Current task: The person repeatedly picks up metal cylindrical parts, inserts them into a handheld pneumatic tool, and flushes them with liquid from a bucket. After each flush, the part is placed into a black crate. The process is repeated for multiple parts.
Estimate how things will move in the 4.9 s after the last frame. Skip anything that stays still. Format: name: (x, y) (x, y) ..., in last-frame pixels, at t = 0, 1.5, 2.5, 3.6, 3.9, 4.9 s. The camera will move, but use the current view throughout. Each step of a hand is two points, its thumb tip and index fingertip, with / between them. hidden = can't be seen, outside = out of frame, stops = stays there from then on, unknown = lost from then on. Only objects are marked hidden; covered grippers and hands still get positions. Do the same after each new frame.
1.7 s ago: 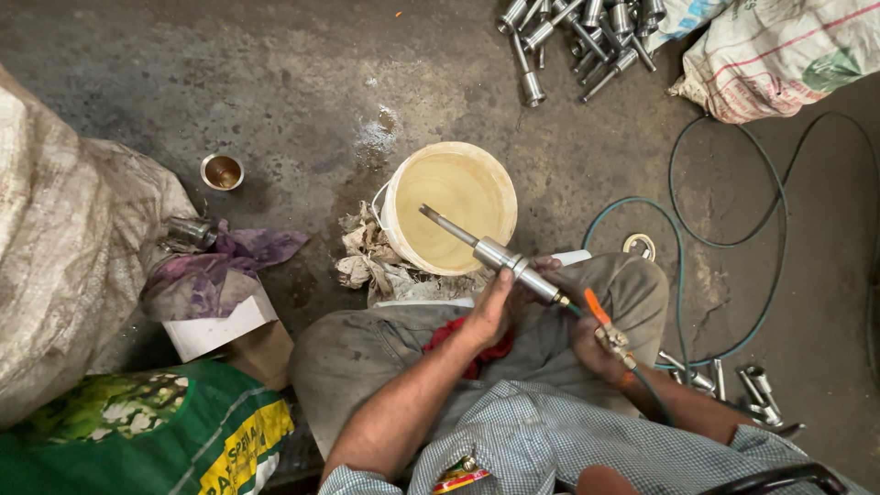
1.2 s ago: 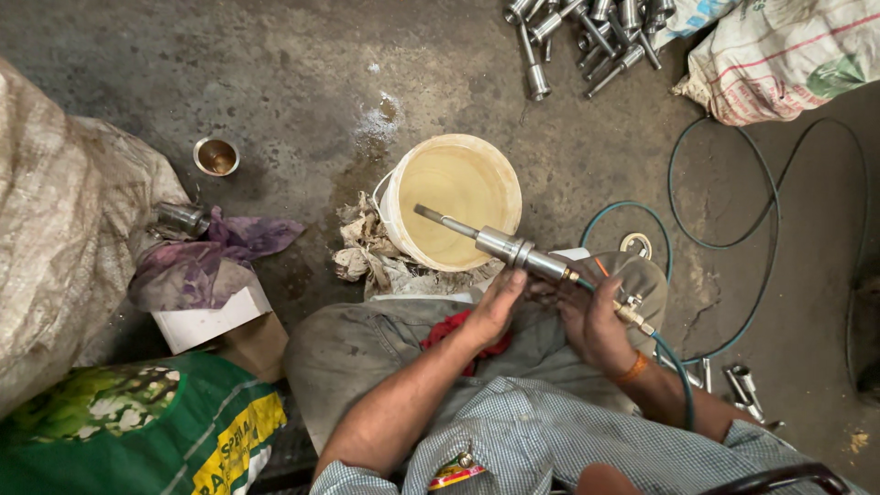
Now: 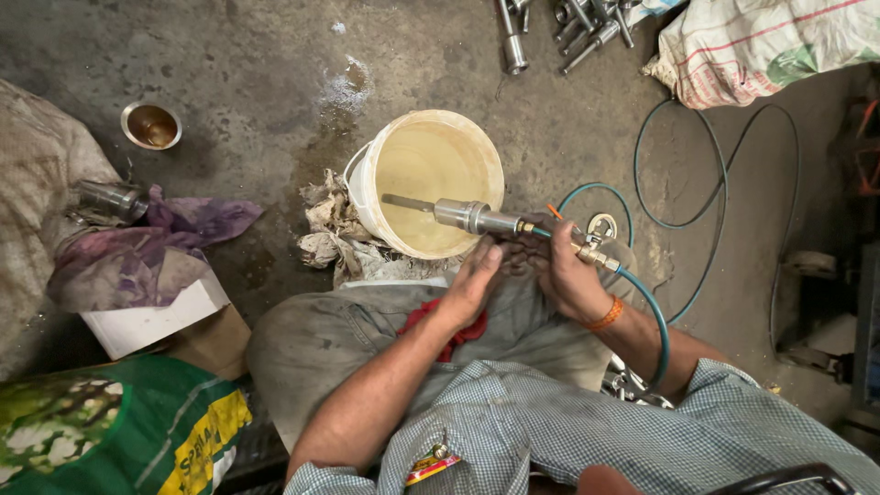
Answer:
pneumatic tool with orange valve and teal hose: (500, 224) (519, 308) (502, 285) (501, 266) (488, 263) hidden
steel cylindrical part with stem: (437, 209) (485, 242) (538, 251) (602, 151) (536, 112) hidden
left hand: (495, 249)/(515, 234) (488, 255)/(511, 262) (568, 286)/(528, 192) (617, 130)/(601, 121) (558, 84)/(552, 76) outside
right hand: (564, 221)/(518, 223) (543, 322)/(543, 291) (502, 302)/(496, 262) (504, 292)/(502, 250) (495, 291)/(490, 249) (507, 247)/(509, 240)

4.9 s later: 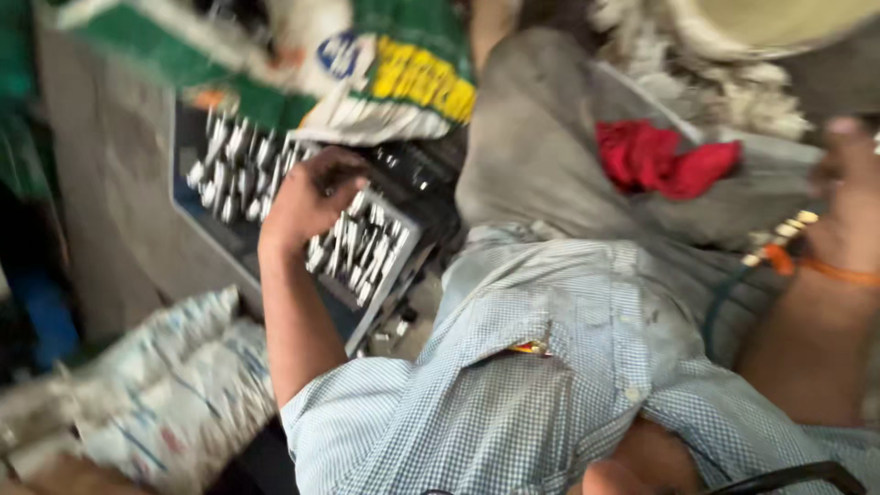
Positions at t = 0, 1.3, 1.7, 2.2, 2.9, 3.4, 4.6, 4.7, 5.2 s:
pneumatic tool with orange valve and teal hose: hidden (861, 71) (640, 116) (673, 146) (724, 95) (838, 67) (761, 179) (759, 162) (770, 120)
steel cylindrical part with stem: hidden hidden (542, 30) (656, 72) outside outside (799, 79) (795, 63) (773, 17)
right hand: (818, 136)/(839, 145) (793, 93)/(810, 77) (625, 143)/(667, 79) (643, 191)/(638, 144) (677, 117)/(692, 79) (786, 72)/(787, 76) (755, 206)/(795, 181) (710, 205)/(786, 169) (726, 201)/(787, 127)

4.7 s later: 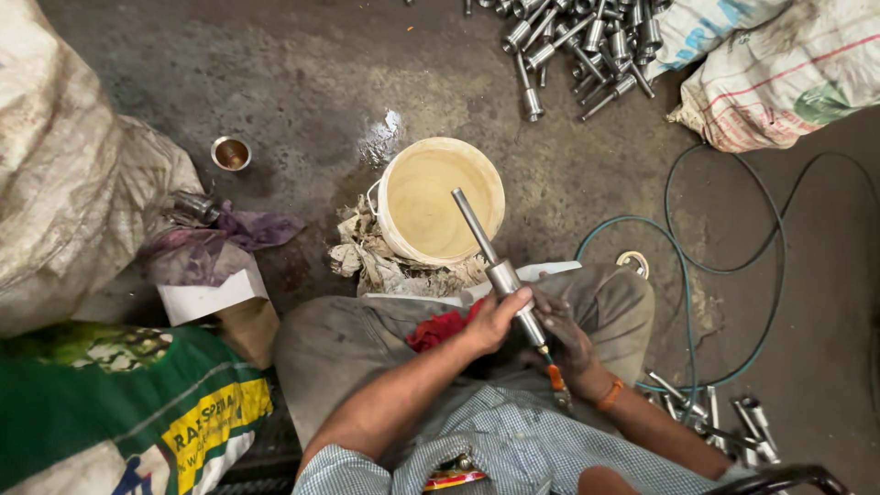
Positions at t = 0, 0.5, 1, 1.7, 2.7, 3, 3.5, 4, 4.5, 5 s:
pneumatic tool with orange valve and teal hose: (527, 319) (515, 298) (512, 293) (527, 264) (512, 224) (497, 219) (490, 216) (515, 236) (502, 279) (556, 356)
steel cylindrical part with stem: (495, 263) (468, 248) (464, 247) (467, 231) (451, 212) (438, 209) (438, 211) (455, 207) (460, 232) (568, 307)
left hand: (526, 292)/(545, 309) (504, 270)/(536, 275) (491, 264)/(534, 272) (493, 252)/(518, 252) (493, 244)/(512, 229) (484, 243)/(494, 217) (479, 241)/(485, 218) (472, 231)/(511, 226) (462, 223)/(487, 241) (586, 356)/(585, 331)
right hand: (525, 357)/(540, 314) (532, 351)/(523, 295) (535, 354)/(523, 295) (572, 282)/(535, 256) (577, 217)/(522, 235) (562, 208)/(518, 229) (550, 202)/(514, 222) (583, 252)/(550, 246) (544, 297)/(550, 274) (555, 348)/(507, 357)

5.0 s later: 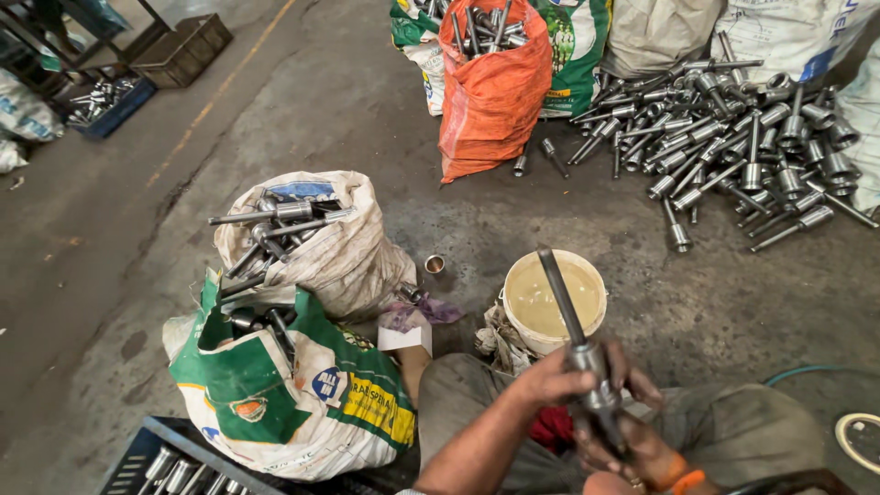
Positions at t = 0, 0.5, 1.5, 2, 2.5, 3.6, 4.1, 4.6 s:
pneumatic tool with orange valve and teal hose: (605, 419) (594, 370) (599, 376) (567, 375) (569, 377) hidden (622, 349) (579, 366)
steel cylindrical part with stem: (580, 345) (562, 317) (539, 326) (610, 311) hidden hidden hidden (574, 156)
left hand: (587, 382)/(612, 381) (578, 351)/(573, 329) (594, 280)/(581, 267) (662, 277)/(649, 282) (588, 191)/(589, 186) outside outside unknown
right hand: (631, 435)/(581, 433) (576, 375)/(581, 357) (591, 397)/(603, 363) (579, 410)/(585, 365) (578, 411)/(583, 364) (642, 386)/(650, 391) (602, 366)/(608, 371) (561, 387)/(567, 379)

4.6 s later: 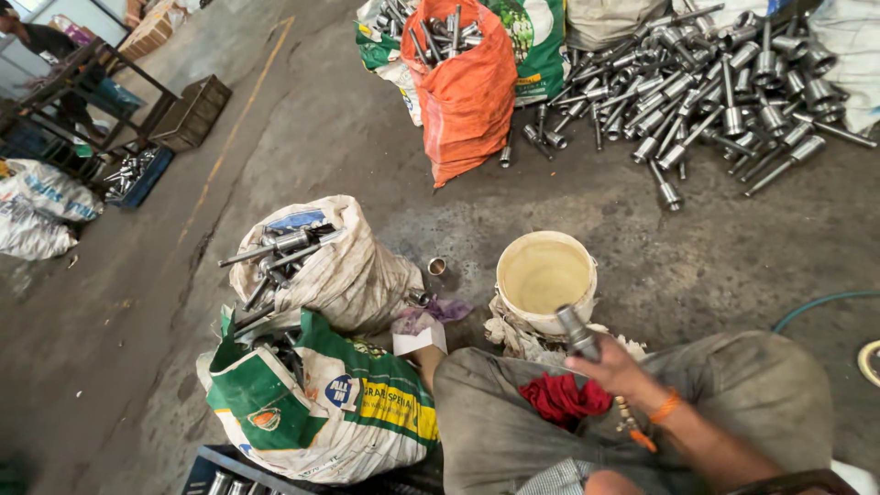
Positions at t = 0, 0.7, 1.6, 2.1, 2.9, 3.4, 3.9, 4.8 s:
pneumatic tool with orange valve and teal hose: (582, 338) (570, 388) (570, 359) (560, 354) (620, 301) (605, 312) (630, 391) (622, 368)
steel cylindrical part with stem: hidden (519, 337) (535, 321) (521, 318) (621, 250) (592, 259) (595, 333) (583, 316)
right hand: (566, 361)/(573, 353) (562, 414)/(544, 388) (564, 385)/(558, 370) (552, 373)/(550, 344) (598, 306)/(603, 310) (589, 326)/(598, 332) (613, 355)/(616, 356) (626, 363)/(632, 338)

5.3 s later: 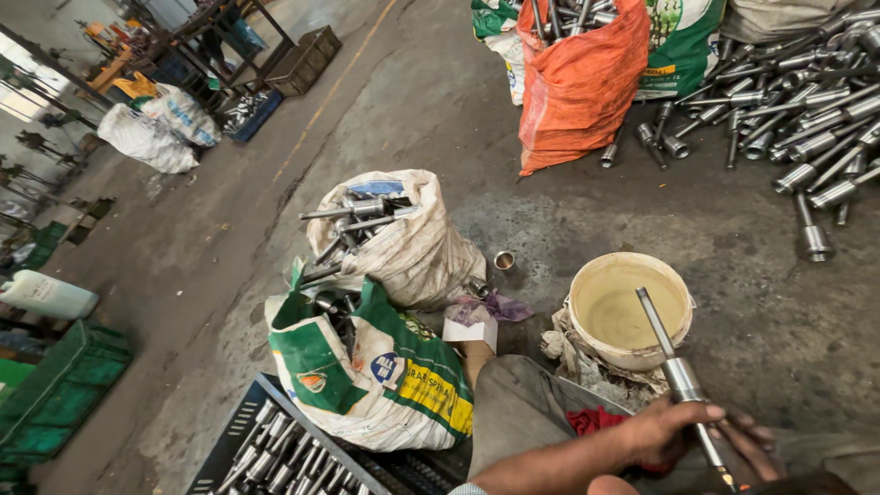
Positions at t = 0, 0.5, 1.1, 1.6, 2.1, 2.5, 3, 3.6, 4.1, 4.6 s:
pneumatic tool with orange valve and teal hose: (708, 440) (706, 433) (681, 402) (692, 396) (725, 377) (701, 347) (676, 328) (667, 321) (684, 330) (702, 404)
steel cylindrical part with stem: (674, 360) (674, 370) (647, 349) (641, 335) (669, 342) (650, 324) (629, 313) (624, 309) (630, 313) (654, 333)
left hand: (711, 420)/(729, 431) (685, 417)/(745, 430) (652, 363)/(725, 388) (646, 354)/(723, 375) (685, 368)/(735, 383) (669, 345)/(715, 357) (656, 336)/(694, 342) (648, 330)/(686, 335) (662, 338)/(708, 344) (660, 333)/(690, 358)
right hand: (702, 453)/(714, 405) outside/(711, 454) (689, 483)/(693, 415) (712, 457)/(719, 412) (787, 377)/(736, 371) (751, 342)/(712, 343) (721, 312)/(696, 324) (709, 302)/(686, 317) (712, 316)/(687, 322) (726, 467)/(747, 416)

